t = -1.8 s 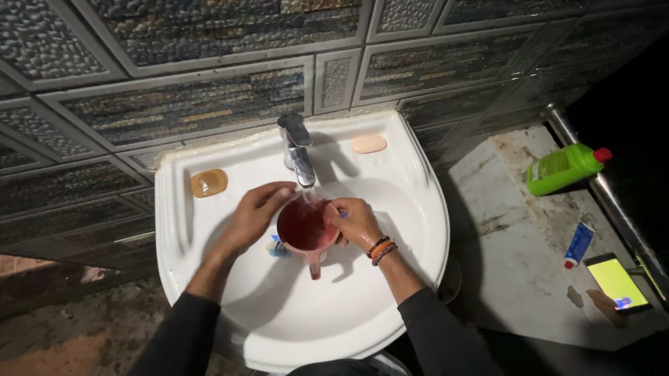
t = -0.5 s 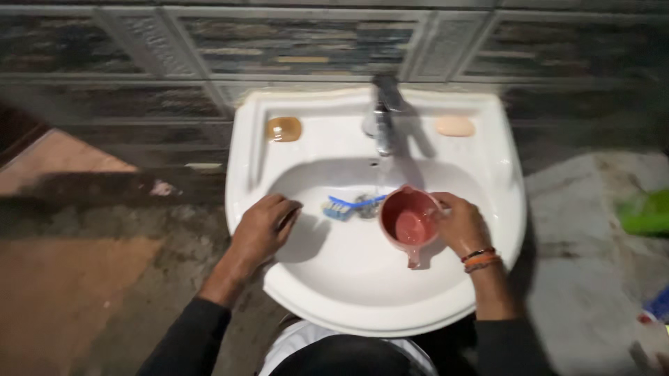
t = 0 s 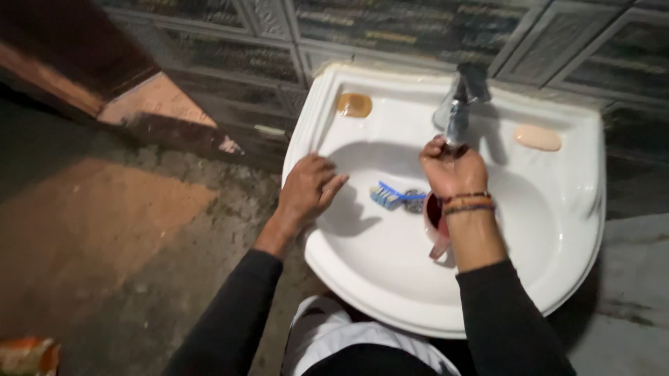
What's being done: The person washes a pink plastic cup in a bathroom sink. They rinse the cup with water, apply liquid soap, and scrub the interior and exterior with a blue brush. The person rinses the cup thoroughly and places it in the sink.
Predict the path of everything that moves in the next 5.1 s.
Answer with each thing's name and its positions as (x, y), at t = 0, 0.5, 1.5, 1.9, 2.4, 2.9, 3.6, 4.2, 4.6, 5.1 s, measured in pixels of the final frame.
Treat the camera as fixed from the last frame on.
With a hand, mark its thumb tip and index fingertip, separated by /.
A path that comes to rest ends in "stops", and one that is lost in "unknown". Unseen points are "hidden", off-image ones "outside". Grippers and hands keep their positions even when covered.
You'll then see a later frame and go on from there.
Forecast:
left hand: (342, 177)/(338, 173) (341, 200)/(342, 190) (339, 190)/(326, 138) (339, 181)/(315, 133) (331, 178)/(304, 131) (327, 180)/(309, 135) (326, 180)/(307, 133) stops
right hand: (456, 146)/(453, 140) (417, 151)/(406, 147) (492, 138)/(486, 132) (413, 99)/(408, 96) (479, 145)/(478, 134) (450, 146)/(444, 143) (480, 127)/(469, 108) (559, 98)/(552, 94) (451, 142)/(475, 95) (456, 119)/(481, 77)

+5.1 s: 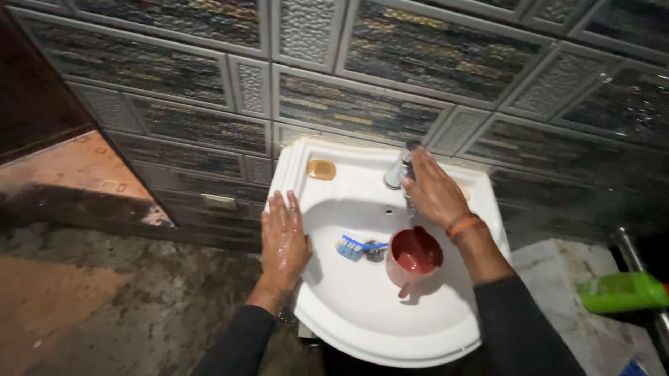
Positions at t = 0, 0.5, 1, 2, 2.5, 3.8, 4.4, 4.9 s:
chrome faucet lever handle: (415, 150) (417, 157) (425, 156) hidden hidden (423, 156) (433, 168) (433, 160)
left hand: (306, 237)/(288, 193) (310, 233)/(293, 196) (412, 195)/(425, 172) (422, 160)/(409, 137) (411, 150)/(420, 148) (419, 152)/(418, 155) (413, 157)/(418, 152) (399, 194)/(405, 189)
right hand: (405, 182)/(416, 154) (415, 187)/(419, 167) (407, 216)/(397, 210) (420, 143)/(417, 128) (416, 158)/(417, 157) (431, 161)/(431, 173) (407, 185)/(407, 187) (406, 189)/(405, 191)

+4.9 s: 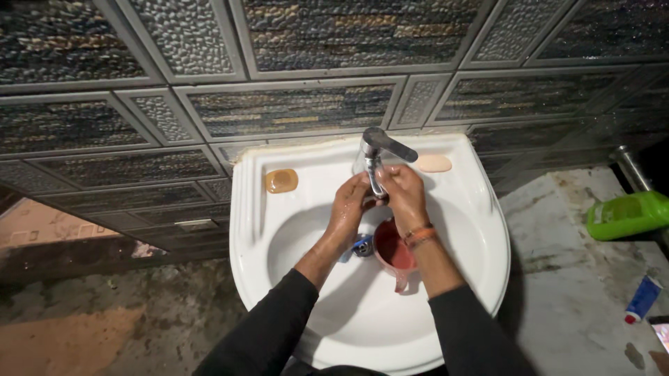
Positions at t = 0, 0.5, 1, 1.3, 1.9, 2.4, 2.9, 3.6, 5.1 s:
left hand: (370, 181)/(377, 171) (376, 165)/(384, 177) (374, 163)/(382, 177) (377, 170)/(381, 186) (373, 161)/(377, 183) (375, 165)/(376, 188) (374, 164)/(375, 187) (374, 202)/(382, 184) (373, 178)/(366, 176)
right hand: (378, 172)/(378, 173) (388, 174)/(385, 171) (383, 170)/(383, 169) (385, 181)/(384, 175) (384, 169)/(383, 171) (385, 175)/(384, 178) (384, 173)/(383, 175) (387, 201)/(388, 185) (389, 186)/(387, 184)

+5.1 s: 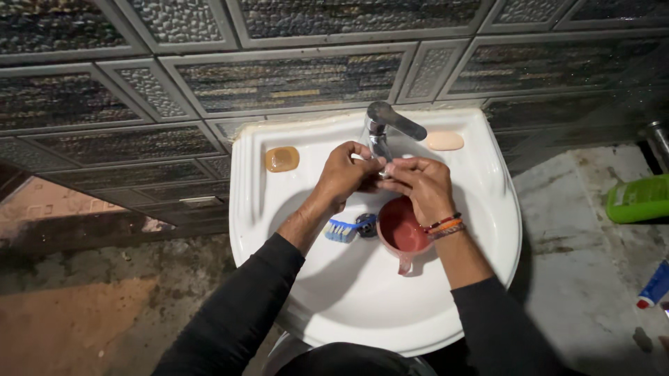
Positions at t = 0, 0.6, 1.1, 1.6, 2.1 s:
left hand: (378, 158)/(370, 155) (374, 152)/(352, 127) (383, 138)/(358, 115) (386, 161)/(362, 138) (400, 203)/(360, 139)
right hand: (394, 166)/(393, 164) (384, 152)/(381, 138) (390, 141)/(387, 128) (393, 156)/(384, 136) (402, 161)/(396, 142)

